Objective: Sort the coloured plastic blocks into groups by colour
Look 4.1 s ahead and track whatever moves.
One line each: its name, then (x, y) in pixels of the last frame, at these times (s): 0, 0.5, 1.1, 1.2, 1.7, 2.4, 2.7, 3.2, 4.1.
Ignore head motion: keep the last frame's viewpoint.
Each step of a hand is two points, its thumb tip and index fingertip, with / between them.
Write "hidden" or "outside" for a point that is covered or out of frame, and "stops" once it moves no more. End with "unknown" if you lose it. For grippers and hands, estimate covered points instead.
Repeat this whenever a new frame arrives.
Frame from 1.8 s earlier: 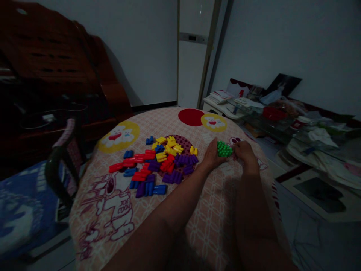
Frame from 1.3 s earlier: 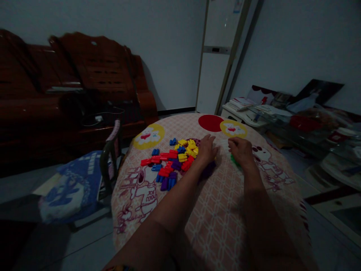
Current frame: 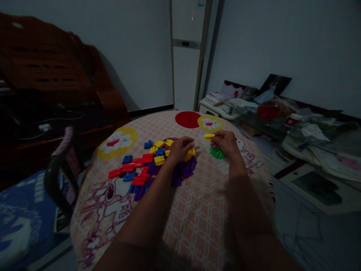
yellow plastic block: (210, 136) (237, 147) (236, 147) (236, 147) (236, 147) (236, 147) (236, 147) (236, 147) hidden
yellow plastic block: hidden hidden hidden hidden (190, 147) (220, 130) (249, 143) (241, 148) hidden
left hand: (193, 144)/(194, 142) (185, 150)/(186, 153) (183, 150)/(188, 149) (187, 153)/(189, 152) (189, 145)/(189, 145) (190, 139)/(190, 141) (191, 142)/(190, 143) (191, 142)/(190, 143) (178, 143)/(180, 142)
right hand: (211, 140)/(210, 137) (241, 148)/(238, 147) (242, 143)/(242, 141) (240, 139)/(238, 138) (197, 145)/(196, 141) (223, 132)/(222, 131) (252, 144)/(252, 145) (244, 147)/(244, 148) (243, 144)/(241, 143)

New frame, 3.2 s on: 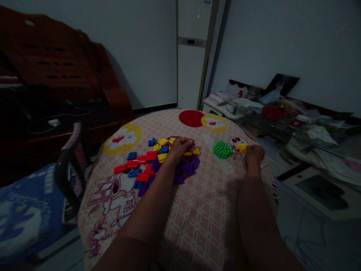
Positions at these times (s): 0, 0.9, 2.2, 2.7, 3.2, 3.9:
yellow plastic block: (196, 151) (196, 151) (228, 138) (252, 145) (247, 147) hidden
left hand: (195, 141)/(193, 142) (182, 142)/(184, 140) (203, 151)/(206, 141) (198, 150)/(203, 139) (187, 143)/(190, 135) (180, 156)/(181, 154)
right hand: (248, 147)/(248, 148) (246, 144)/(244, 144) (232, 137)/(233, 136) (255, 148)/(254, 146) (252, 148)/(250, 146) (233, 135)/(230, 134)

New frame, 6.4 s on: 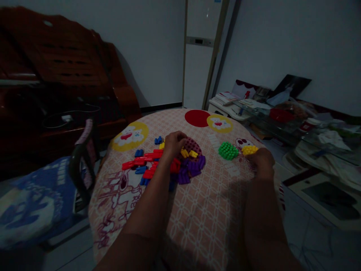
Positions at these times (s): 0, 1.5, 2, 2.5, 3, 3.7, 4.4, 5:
yellow plastic block: hidden hidden hidden hidden hidden (207, 144) (262, 150) (258, 152)
left hand: (185, 140)/(187, 138) (192, 140)/(194, 138) (186, 138)/(187, 136) (164, 141)/(165, 140) (173, 143)/(175, 142) (202, 145)/(204, 140) (194, 139)/(195, 136) (175, 134)/(177, 131)
right hand: (246, 156)/(253, 154) (267, 153)/(266, 152) (260, 155)/(256, 152) unknown

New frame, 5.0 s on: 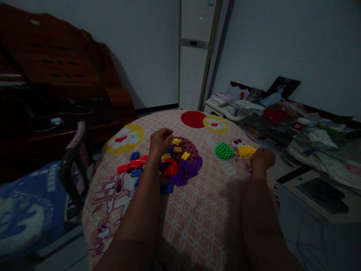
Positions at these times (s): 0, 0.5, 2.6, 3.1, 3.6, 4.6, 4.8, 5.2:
yellow plastic block: hidden hidden hidden hidden (178, 150) (215, 150) (242, 150) (242, 160)
left hand: (171, 136)/(174, 133) (181, 149)/(180, 145) (190, 139)/(193, 136) (174, 135)/(177, 132) (178, 151)/(179, 149) (211, 154)/(215, 148) (207, 150)/(211, 146) (201, 146)/(204, 143)
right hand: (261, 150)/(259, 151) (251, 140)/(250, 138) (250, 160)/(254, 161) (252, 160)/(254, 160) unknown

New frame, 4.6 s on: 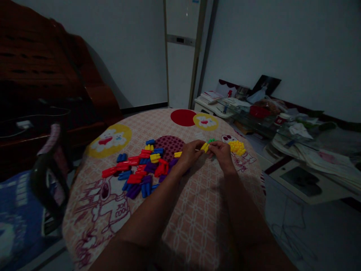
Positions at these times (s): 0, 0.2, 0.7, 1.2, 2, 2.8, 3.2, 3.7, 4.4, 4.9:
yellow plastic block: (205, 147) (231, 146) (232, 155) (233, 152) (234, 151) hidden hidden hidden hidden hidden
yellow plastic block: (178, 154) (178, 154) (178, 154) (178, 154) (178, 154) (191, 153) (197, 149) (252, 148) (244, 151) hidden
left hand: (202, 151)/(206, 145) (198, 148)/(202, 143) (191, 144)/(194, 141) (186, 141)/(188, 138) (169, 140)/(171, 136) (189, 150)/(189, 149) (194, 147)/(192, 150) (189, 144)/(188, 145) (178, 140)/(178, 141) (142, 145)/(142, 145)
right hand: (210, 145)/(210, 145) (237, 147)/(236, 146) (237, 152)/(234, 151) (233, 155)/(233, 152) (237, 149)/(238, 148) (191, 156)/(189, 152) (199, 151)/(199, 152) (253, 149)/(253, 150) (251, 150)/(247, 151) (239, 145)/(237, 145)

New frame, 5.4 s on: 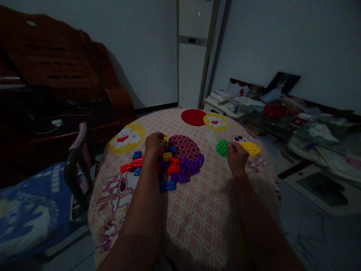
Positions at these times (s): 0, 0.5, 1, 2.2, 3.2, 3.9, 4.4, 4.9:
yellow plastic block: (166, 139) (210, 147) (216, 147) (257, 154) hidden hidden hidden hidden
yellow plastic block: (167, 156) (167, 156) (167, 156) (167, 156) (178, 150) (213, 149) (249, 155) (250, 154)
left hand: (167, 142)/(166, 139) (208, 150)/(211, 147) (214, 151)/(218, 142) (200, 145)/(204, 139) (179, 147)/(181, 141) (209, 151)/(214, 147) (207, 149)/(211, 145) (189, 136)/(191, 133)
right hand: (230, 145)/(227, 147) (211, 148)/(210, 144) (215, 147)/(216, 143) (256, 155)/(261, 148) (229, 146)/(228, 145) (216, 149)/(215, 147) (249, 156)/(249, 154) (248, 158)/(253, 155)

